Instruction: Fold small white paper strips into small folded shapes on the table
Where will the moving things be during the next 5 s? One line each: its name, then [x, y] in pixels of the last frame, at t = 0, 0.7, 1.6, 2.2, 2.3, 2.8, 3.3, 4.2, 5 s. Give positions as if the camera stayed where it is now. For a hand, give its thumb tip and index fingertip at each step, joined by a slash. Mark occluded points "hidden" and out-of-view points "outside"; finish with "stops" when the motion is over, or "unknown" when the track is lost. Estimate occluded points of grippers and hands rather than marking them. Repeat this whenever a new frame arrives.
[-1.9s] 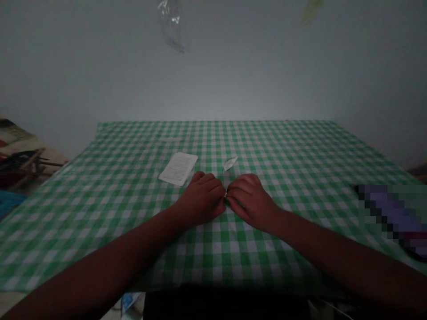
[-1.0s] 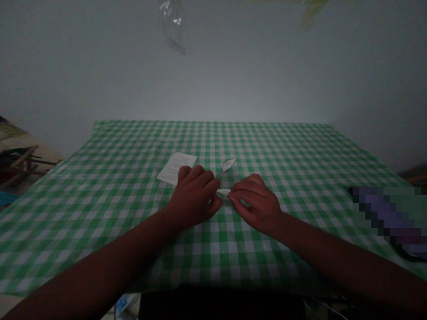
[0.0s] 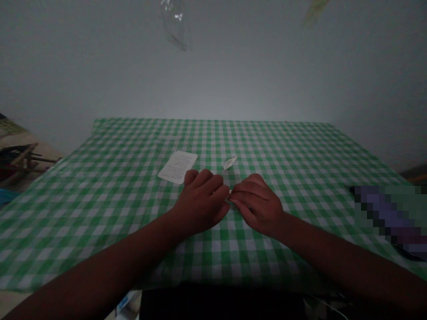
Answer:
small folded white paper: [229, 196] [228, 190] [229, 191] [235, 183] [230, 183] [231, 189] stops
left hand: [221, 196]/[219, 199] [217, 192]/[217, 194] [224, 195]/[223, 200] [207, 181]/[206, 183] [215, 186]/[216, 185] [225, 195]/[228, 195] [229, 199]/[229, 199] [226, 199]/[230, 199] [225, 196]/[227, 196]
right hand: [235, 199]/[230, 202] [239, 197]/[232, 198] [234, 199]/[229, 201] [246, 189]/[241, 190] [243, 191]/[237, 191] [238, 196]/[235, 196] [237, 198]/[234, 199] [239, 196]/[238, 197] [247, 185]/[245, 186]

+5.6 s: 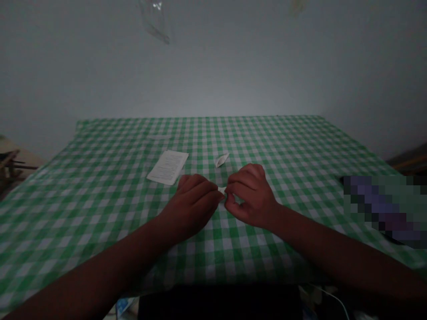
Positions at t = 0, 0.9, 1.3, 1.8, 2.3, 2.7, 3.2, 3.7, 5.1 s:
small folded white paper: [222, 190] [223, 198] [224, 199] [223, 207] [223, 208] [224, 210] [225, 206] stops
left hand: [217, 199]/[221, 200] [206, 203]/[216, 202] [211, 203]/[219, 202] [212, 207]/[220, 208] [216, 212]/[226, 207] [212, 211]/[229, 208] [215, 218]/[226, 206] [215, 214]/[224, 202] [217, 206]/[222, 202]
right hand: [231, 192]/[230, 195] [236, 189]/[237, 191] [234, 195]/[233, 196] [233, 201]/[235, 202] [233, 200]/[232, 202] [235, 202]/[236, 203] [237, 199]/[236, 203] [232, 202]/[234, 205] [232, 199]/[233, 203]

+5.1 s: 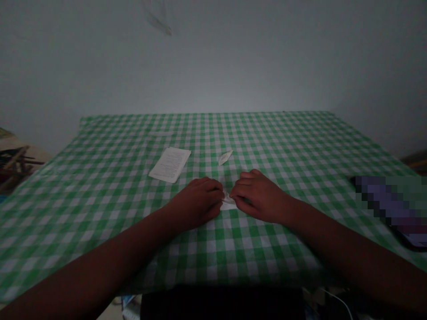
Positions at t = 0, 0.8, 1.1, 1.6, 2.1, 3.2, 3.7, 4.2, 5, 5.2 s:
small folded white paper: [228, 203] [224, 203] [225, 202] [221, 195] [219, 198] [220, 196] [218, 195] [218, 197] [223, 196] [223, 195]
left hand: [220, 205]/[225, 201] [223, 200]/[223, 199] [223, 199]/[225, 196] [220, 194]/[221, 191] [220, 192]/[222, 192] [217, 194]/[222, 191] [216, 195]/[223, 190] [209, 196]/[221, 190] [205, 199]/[222, 197] [211, 200]/[226, 195]
right hand: [235, 198]/[236, 202] [232, 203]/[238, 207] [232, 201]/[238, 205] [225, 201]/[228, 203] [225, 199]/[228, 202] [226, 202]/[224, 202] [224, 202]/[221, 200] [227, 200]/[224, 199] [237, 198]/[242, 201] [234, 197]/[241, 202]

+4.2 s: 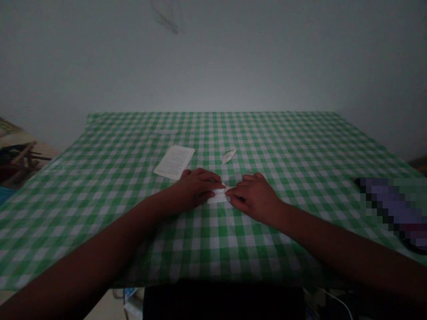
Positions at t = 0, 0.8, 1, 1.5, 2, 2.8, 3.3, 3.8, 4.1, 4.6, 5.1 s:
small folded white paper: [221, 195] [226, 194] [226, 193] [228, 193] [227, 192] [226, 193] [228, 192] [227, 192] [227, 192] [224, 194] [228, 186]
left hand: [212, 194]/[224, 188] [208, 197]/[225, 195] [214, 197]/[229, 193] [223, 196]/[228, 191] [218, 195]/[229, 189] [215, 203]/[227, 190] [220, 199]/[228, 190] [219, 199]/[228, 190] [215, 203]/[228, 190] [210, 204]/[227, 193] [204, 188]/[222, 180]
right hand: [230, 198]/[226, 197] [240, 197]/[245, 200] [237, 195]/[244, 201] [239, 195]/[242, 201] [236, 195]/[241, 199] [237, 194]/[230, 194] [242, 187]/[237, 186] [239, 192]/[232, 189] [246, 183]/[240, 182] [236, 186]/[238, 189] [235, 198]/[233, 198]

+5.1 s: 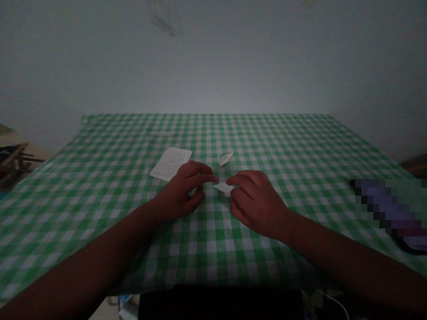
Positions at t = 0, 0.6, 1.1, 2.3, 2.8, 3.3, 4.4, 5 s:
small folded white paper: [225, 188] [224, 201] [224, 204] [222, 200] [224, 197] [218, 192] stops
left hand: [201, 191]/[219, 183] [214, 204]/[221, 203] [226, 224]/[224, 203] [217, 204]/[224, 198] [218, 200]/[223, 200] [216, 193]/[220, 194] [210, 202]/[220, 197] [208, 201]/[220, 196]
right hand: [233, 201]/[230, 201] [235, 199]/[237, 206] [234, 202]/[234, 206] [227, 198]/[227, 199] [226, 195]/[228, 192] [227, 206]/[219, 200] [230, 212]/[214, 204] [230, 213]/[215, 204]

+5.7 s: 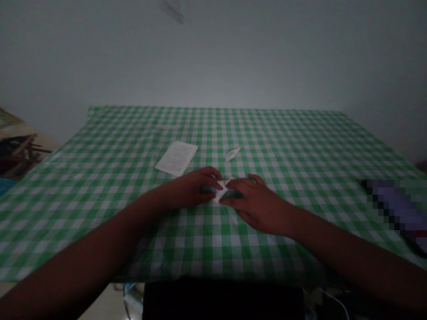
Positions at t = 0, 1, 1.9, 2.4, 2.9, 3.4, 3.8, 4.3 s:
small folded white paper: [222, 189] [224, 189] [226, 188] [227, 189] [229, 189] stops
left hand: [214, 197]/[225, 192] [214, 197]/[224, 193] [219, 193]/[226, 188] [222, 194]/[223, 193] [224, 192]/[224, 190] [224, 192]/[225, 190] stops
right hand: [238, 208]/[221, 202] [246, 188]/[234, 183] [236, 190]/[232, 186] [234, 192]/[232, 188] [235, 191]/[235, 191] [236, 192]/[235, 192] [238, 190]/[233, 192] [234, 195]/[234, 194]

